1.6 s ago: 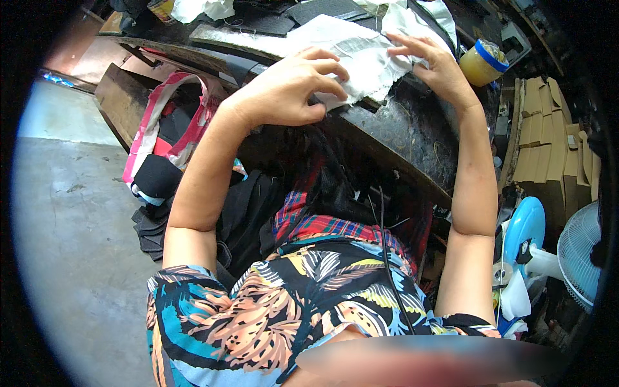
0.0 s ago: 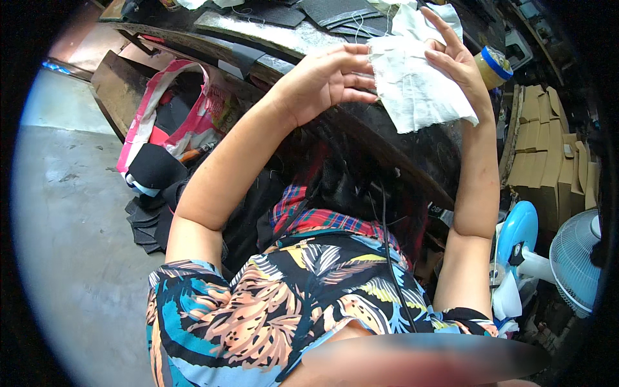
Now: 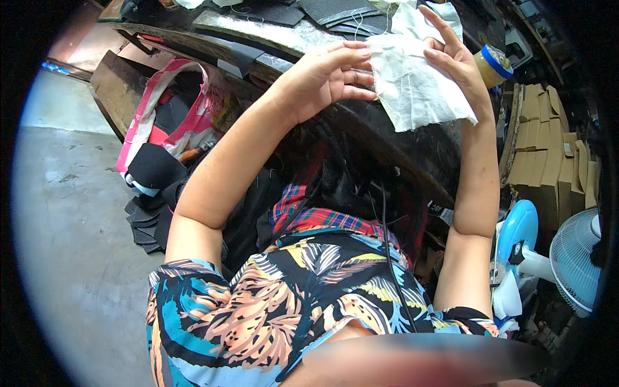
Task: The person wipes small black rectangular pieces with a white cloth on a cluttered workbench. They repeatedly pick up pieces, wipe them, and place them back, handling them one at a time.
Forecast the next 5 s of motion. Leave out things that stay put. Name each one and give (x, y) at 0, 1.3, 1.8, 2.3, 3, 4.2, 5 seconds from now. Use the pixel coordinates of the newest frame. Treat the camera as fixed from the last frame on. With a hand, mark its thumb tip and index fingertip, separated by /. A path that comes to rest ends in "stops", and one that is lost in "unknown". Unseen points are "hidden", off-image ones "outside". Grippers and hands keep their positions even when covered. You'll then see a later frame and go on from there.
white frayed cloth: (416, 83) (366, 34) (380, 46) (408, 61) (384, 93) (360, 68) (359, 42)
black rectangular piece: (337, 8) (337, 8) (337, 8) (337, 8) (337, 8) outside (449, 23)
left hand: (366, 58)/(376, 51) (309, 35)/(306, 41) (328, 50)/(302, 49) (384, 53)/(369, 8) (396, 98)/(397, 76) (357, 30)/(357, 17) (358, 9)/outside
right hand: (432, 55)/(423, 16) (430, 50)/(438, 15) (418, 55)/(428, 21) (463, 59)/(447, 3) (359, 8)/outside (399, 12)/(394, 3) (469, 33)/(461, 26)

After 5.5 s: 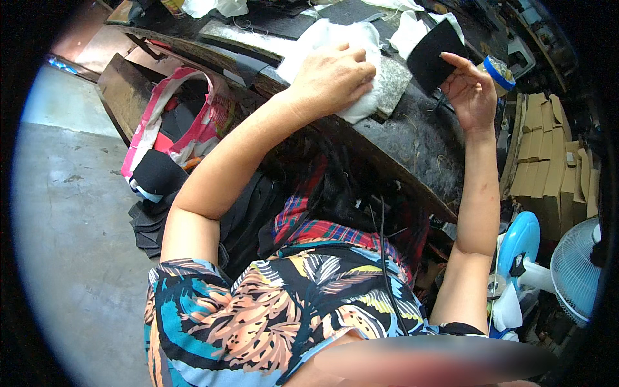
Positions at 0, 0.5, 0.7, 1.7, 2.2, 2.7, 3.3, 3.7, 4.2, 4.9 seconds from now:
white frayed cloth: (339, 46) (355, 90) (352, 90) (354, 77) (355, 68) (357, 71) (357, 87) (353, 85) stops
black rectangular piece: (435, 57) (436, 62) (420, 66) (426, 132) (438, 83) (436, 80) (411, 86) (406, 84) (406, 84) (405, 93)
left hand: (369, 79)/(369, 70) (378, 90)/(378, 61) (373, 57)/(373, 36) (375, 86)/(370, 74) (373, 127)/(380, 108) (385, 90)/(388, 54) (374, 104)/(389, 36) (374, 112)/(389, 33) (375, 112)/(390, 37) (375, 113)/(387, 55)
right hand: (472, 65)/(449, 53) (443, 63)/(453, 40) (428, 63)/(428, 42) (424, 102)/(412, 86) (438, 67)/(427, 49) (440, 68)/(439, 49) (417, 76)/(419, 64) (408, 75)/(411, 60) (408, 75)/(410, 60) (403, 82)/(412, 47)

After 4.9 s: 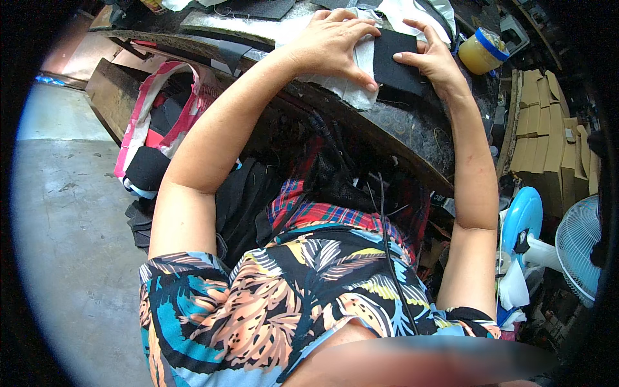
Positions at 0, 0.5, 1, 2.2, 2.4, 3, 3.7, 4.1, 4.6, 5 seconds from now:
white frayed cloth: (340, 63) (337, 61) (338, 62) (340, 71) (341, 65) (340, 62) (340, 60) (320, 31) outside outside
black rectangular piece: (397, 66) (396, 66) (390, 57) (390, 53) (393, 68) (396, 67) (397, 68) (393, 63) outside outside
left hand: (367, 89)/(376, 31) (374, 77)/(377, 31) (365, 92)/(378, 27) (376, 80)/(376, 27) (378, 73)/(375, 15) (376, 78)/(371, 22) (376, 77)/(374, 14) (373, 100)/(381, 57) outside outside
right hand: (394, 56)/(401, 22) (397, 58)/(405, 27) (399, 76)/(389, 59) (398, 81)/(393, 76) (406, 57)/(396, 47) (392, 45)/(395, 37) (375, 34)/(398, 34) (385, 26)/(397, 25) (415, 17)/(424, 20) (407, 18)/(401, 17)

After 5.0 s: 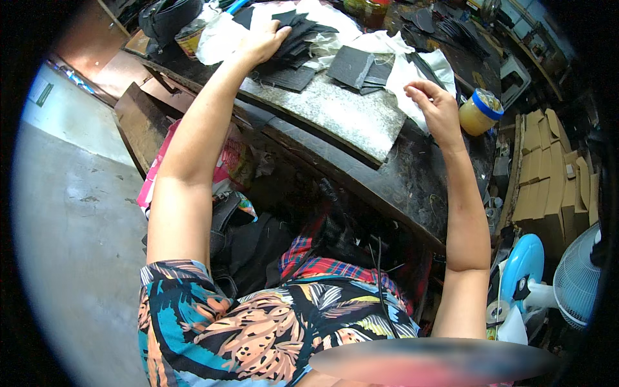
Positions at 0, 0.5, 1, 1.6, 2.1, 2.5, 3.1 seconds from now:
white frayed cloth: (406, 87) (406, 87) (395, 111) (375, 140) (367, 121) (347, 130) (236, 109)
left hand: (284, 23)/(276, 16) (388, 104)/(402, 94) (364, 131)/(368, 124) (363, 126)/(339, 103) (338, 118)/(334, 117) (309, 132)/(321, 103) (207, 126)/(208, 70)
right hand: (409, 88)/(405, 87) (433, 83)/(433, 71) (422, 90)/(423, 78) (400, 101)/(408, 80) (419, 92)/(421, 77) (416, 91)/(411, 76) (365, 79)/(347, 61)

